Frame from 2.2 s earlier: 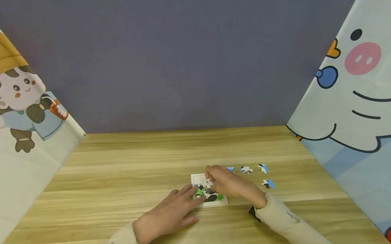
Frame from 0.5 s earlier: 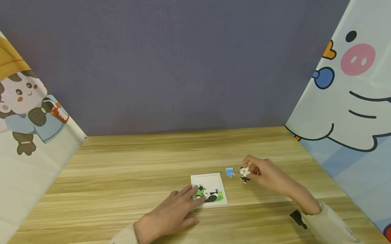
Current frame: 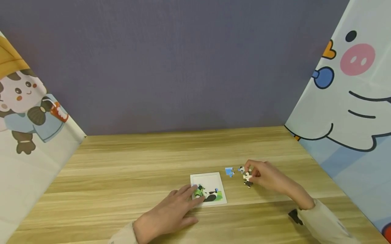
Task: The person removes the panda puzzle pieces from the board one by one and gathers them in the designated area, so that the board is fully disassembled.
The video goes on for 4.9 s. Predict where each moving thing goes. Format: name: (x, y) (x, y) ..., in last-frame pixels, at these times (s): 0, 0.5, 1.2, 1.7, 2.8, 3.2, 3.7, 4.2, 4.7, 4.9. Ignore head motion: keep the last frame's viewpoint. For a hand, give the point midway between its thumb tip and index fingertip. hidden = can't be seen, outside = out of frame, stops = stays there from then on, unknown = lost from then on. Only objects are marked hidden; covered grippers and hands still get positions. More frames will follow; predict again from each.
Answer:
blue, green and black puzzle piece: (200, 187) (200, 187) (200, 187) (200, 187) (200, 187) (200, 187) (197, 187) (197, 186) (201, 182) (203, 180)
right hand: (250, 178) (250, 180) (248, 180) (247, 180) (214, 179) (199, 184) (198, 190) (198, 185) (203, 181) (205, 177)

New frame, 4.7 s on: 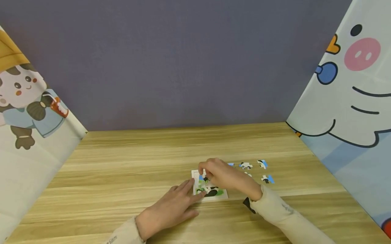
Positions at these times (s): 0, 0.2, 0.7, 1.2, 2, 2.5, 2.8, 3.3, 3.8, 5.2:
blue, green and black puzzle piece: (203, 178) (205, 176) (220, 174) (233, 176) (234, 181) (237, 182) stops
green corner puzzle piece with blue tab: (219, 192) (219, 192) (219, 192) (219, 192) (219, 192) (219, 192) (221, 189) (222, 190) (222, 189) (228, 192)
left hand: (203, 206) (204, 206) (204, 206) (205, 206) (204, 205) (204, 205) (204, 205) (213, 210) stops
right hand: (205, 177) (207, 173) (221, 172) (235, 173) (236, 184) (224, 185) (220, 193) (220, 194) (220, 194) (230, 192)

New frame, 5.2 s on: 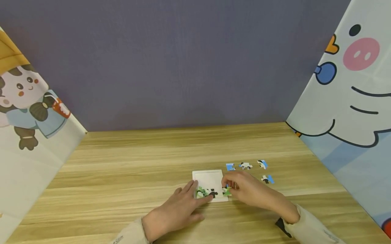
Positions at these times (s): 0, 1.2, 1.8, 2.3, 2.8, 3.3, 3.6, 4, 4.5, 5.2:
green corner puzzle piece with blue tab: (227, 192) (268, 195) (275, 195) stops
left hand: (211, 209) (211, 209) (211, 209) (211, 209) (211, 209) (211, 209) (206, 206) (199, 205) stops
right hand: (228, 192) (268, 195) (276, 198) (272, 197) (241, 188) (213, 194) (212, 197) stops

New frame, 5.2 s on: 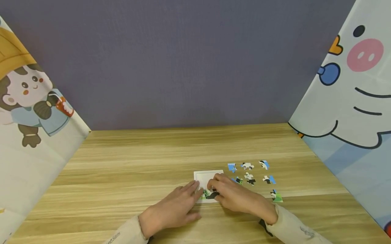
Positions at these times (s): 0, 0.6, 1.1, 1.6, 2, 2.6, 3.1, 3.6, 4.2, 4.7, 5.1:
panda leg puzzle piece: (213, 195) (213, 195) (212, 195) (215, 195) (223, 194) (239, 193) (251, 196) (252, 197) (254, 197) stops
right hand: (214, 197) (214, 196) (213, 197) (216, 196) (226, 195) (242, 195) (253, 199) (255, 200) (234, 190) (210, 191) (204, 197)

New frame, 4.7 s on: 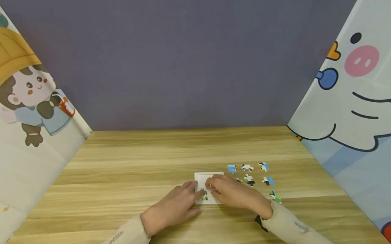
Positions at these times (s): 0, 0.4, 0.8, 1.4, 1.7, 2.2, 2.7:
green bamboo corner puzzle piece: (204, 196) (202, 195) (201, 196) (201, 196) (201, 196) (210, 192) (225, 189)
left hand: (204, 204) (202, 201) (198, 196) stops
right hand: (211, 192) (205, 197) (204, 199) (203, 194) (203, 195) (211, 190) (228, 187)

